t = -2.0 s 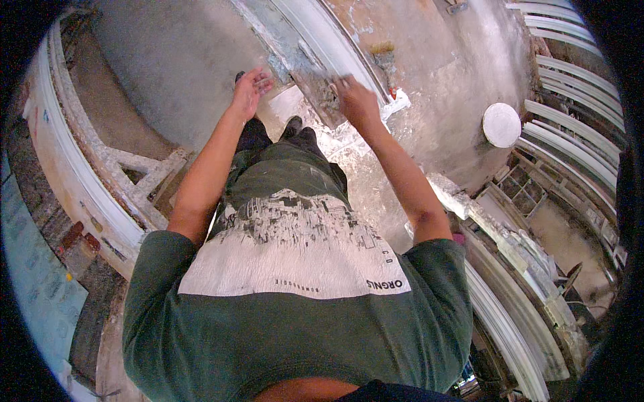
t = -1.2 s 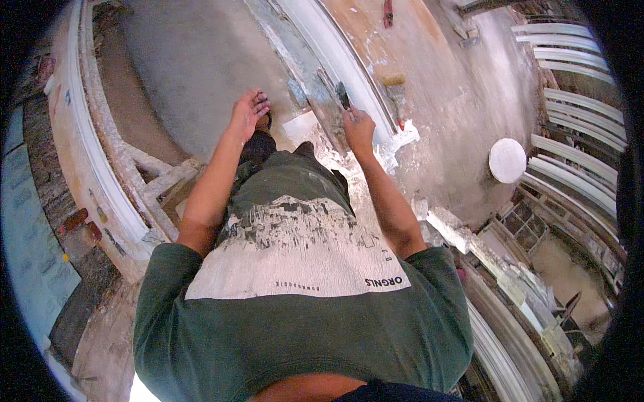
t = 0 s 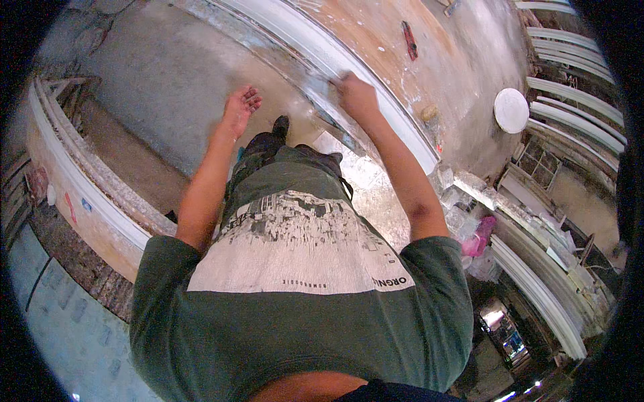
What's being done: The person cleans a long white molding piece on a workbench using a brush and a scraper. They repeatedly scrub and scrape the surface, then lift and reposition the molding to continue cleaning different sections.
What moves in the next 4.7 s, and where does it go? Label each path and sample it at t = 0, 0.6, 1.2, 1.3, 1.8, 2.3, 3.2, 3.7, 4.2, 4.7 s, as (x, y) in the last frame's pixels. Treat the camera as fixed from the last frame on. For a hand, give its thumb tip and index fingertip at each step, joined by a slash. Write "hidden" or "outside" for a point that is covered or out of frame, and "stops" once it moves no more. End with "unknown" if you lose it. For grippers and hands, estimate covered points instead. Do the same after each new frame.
metal scraper: (335, 83) (271, 66) (245, 72) (236, 75) (227, 45) (325, 51) (401, 128) (324, 91) (191, 85) (127, 73)
paintbrush with red-tipped handle: (432, 124) (432, 124) (432, 111) (437, 104) (301, 34) (420, 163) (442, 190) (449, 157) (424, 123) outside
left hand: (245, 89)/(252, 87) (281, 59)/(289, 58) (255, 70)/(256, 66) (245, 73)/(246, 69) (234, 42)/(235, 42) (317, 58)/(321, 53) (391, 130)/(395, 123) (320, 100)/(319, 92) (196, 89)/(195, 85) (127, 81)/(128, 79)
right hand: (343, 89)/(337, 84) (327, 79)/(337, 67) (431, 125)/(435, 124) (438, 115)/(440, 114) (302, 43)/(300, 39) (412, 165)/(415, 162) (435, 183)/(436, 181) (446, 151)/(446, 156) (433, 115)/(438, 119) outside

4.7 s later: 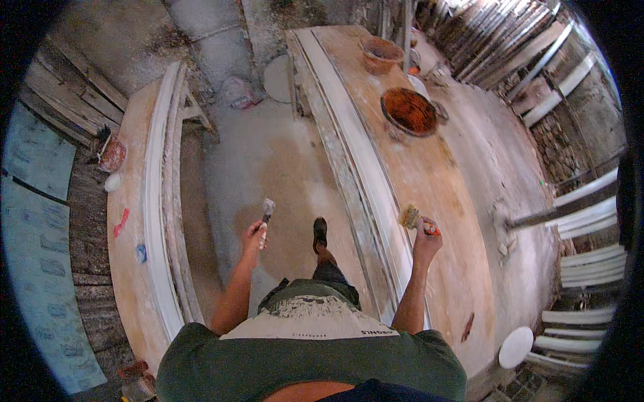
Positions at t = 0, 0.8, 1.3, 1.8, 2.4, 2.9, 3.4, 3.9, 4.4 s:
metal scraper: (266, 219) (247, 118) (262, 61) (269, 51) (304, 35) (317, 45) (330, 59) (341, 61) (343, 75)
paintbrush with red-tipped handle: (418, 221) (345, 78) (321, 46) (294, 32) (314, 45) (319, 58) (326, 100) (344, 96) (314, 88)
left hand: (262, 228)/(262, 223) (246, 119)/(246, 121) (260, 61)/(260, 63) (267, 49)/(268, 51) (297, 35)/(301, 36) (314, 43)/(318, 44) (327, 59)/(332, 61) (334, 59)/(338, 60) (337, 71)/(341, 73)
right hand: (419, 222)/(420, 222) (350, 77)/(350, 79) (324, 45)/(327, 46) (293, 38)/(295, 37) (311, 47)/(315, 44) (315, 57)/(318, 60) (321, 101)/(327, 100) (355, 97)/(349, 104) (311, 96)/(314, 93)

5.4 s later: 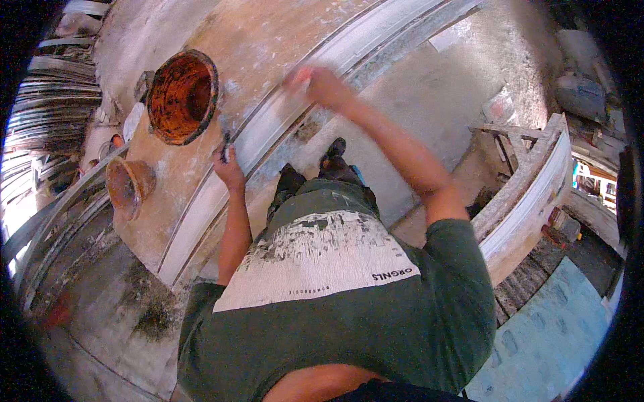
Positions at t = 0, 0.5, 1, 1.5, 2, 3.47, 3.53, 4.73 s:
metal scraper: (225, 147) (221, 139) (218, 159) (220, 161) (263, 115) (368, 22) (372, 15) outside
paintbrush with red-tipped handle: (297, 80) (341, 53) (372, 12) outside outside outside outside outside
left hand: (231, 148)/(225, 146) (227, 149)/(222, 147) (224, 166)/(218, 165) (224, 166)/(219, 165) (274, 121)/(264, 122) (373, 30)/(365, 31) (383, 22)/(376, 22) (455, 7)/(446, 6)
right hand: (301, 85)/(299, 82) (344, 64)/(337, 60) (380, 26)/(373, 22) outside outside outside outside outside

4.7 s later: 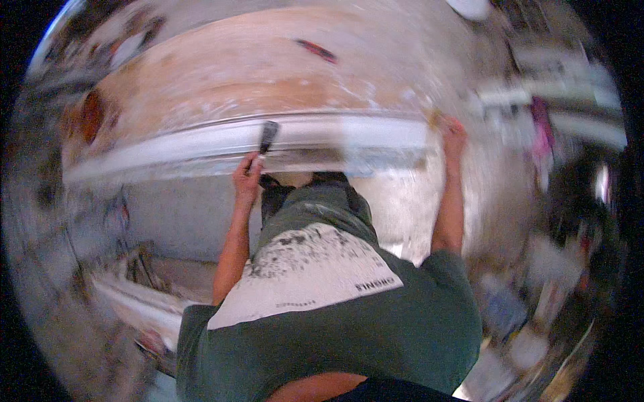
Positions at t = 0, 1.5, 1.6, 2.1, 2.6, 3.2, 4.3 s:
metal scraper: (264, 147) (132, 232) (123, 235) (91, 206) (70, 177) (77, 136) hidden
paintbrush with red-tipped handle: (441, 122) (115, 127) (108, 134) (75, 148) (78, 124) stops
long white molding: (241, 136) (241, 136) (241, 136) (241, 136) (241, 136) (241, 136) (106, 150)
left hand: (260, 161)/(258, 153) (135, 235)/(138, 233) (124, 238)/(128, 236) (92, 209)/(94, 207) (71, 182)/(73, 180) (72, 157)/(70, 152) (68, 161)/(70, 163)
right hand: (442, 126)/(444, 118) (117, 124)/(119, 120) (109, 128)/(112, 124) (77, 144)/(78, 142) (80, 120)/(82, 120) (78, 146)/(79, 137) (117, 152)/(120, 146)

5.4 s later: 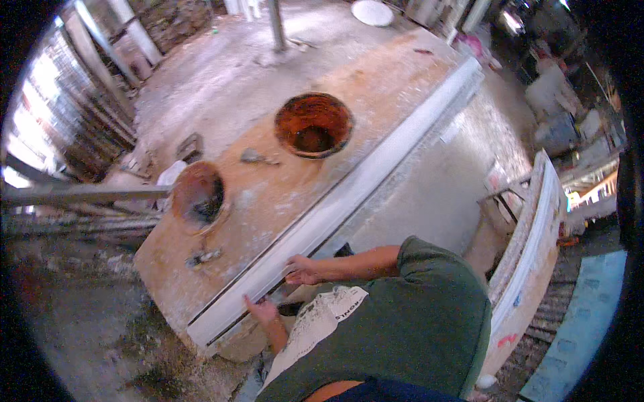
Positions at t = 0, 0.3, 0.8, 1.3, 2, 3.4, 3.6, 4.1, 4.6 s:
metal scraper: (288, 269) (353, 225) hidden hidden hidden hidden hidden hidden (334, 201)
long white molding: (357, 186) (366, 179) (363, 178) (355, 168) (357, 178) (347, 186) (338, 186) (338, 191) (361, 177)
left hand: (257, 292)/(249, 289) (255, 302)/(237, 298) (239, 291)/(232, 291) (264, 247)/(258, 255) (306, 217)/(293, 231) (307, 206)/(299, 226) (317, 205)/(303, 219) (332, 208)/(308, 223) (299, 257)/(277, 262)
right hand: (290, 259)/(287, 269) (354, 204)/(350, 212) (388, 153)/(388, 159) (395, 134)/(396, 140) (434, 92)/(433, 96) (426, 93)/(430, 100) (419, 93)/(426, 101) (412, 102)/(424, 98) (325, 203)/(322, 201)

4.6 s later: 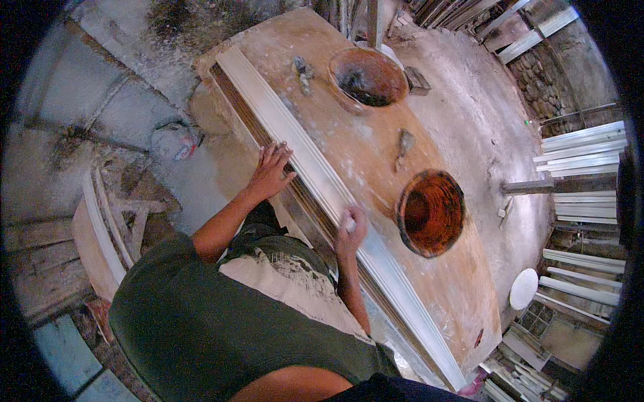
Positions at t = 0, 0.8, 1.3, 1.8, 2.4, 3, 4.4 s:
metal scraper: (349, 222) (338, 194) (331, 178) (370, 232) (429, 318) (445, 344) (462, 384)
left hand: (294, 176)/(291, 152) (269, 155)/(282, 142) (258, 149)/(274, 133) (281, 162)/(288, 144) (355, 264)/(357, 241) (402, 318)/(404, 302) (420, 349)/(422, 337)
right hand: (348, 213)/(351, 210) (249, 77)/(258, 71) (322, 186)/(328, 177) (363, 247)/(370, 242) (425, 325)/(426, 321) (440, 352)/(443, 344) (464, 384)/(461, 383)

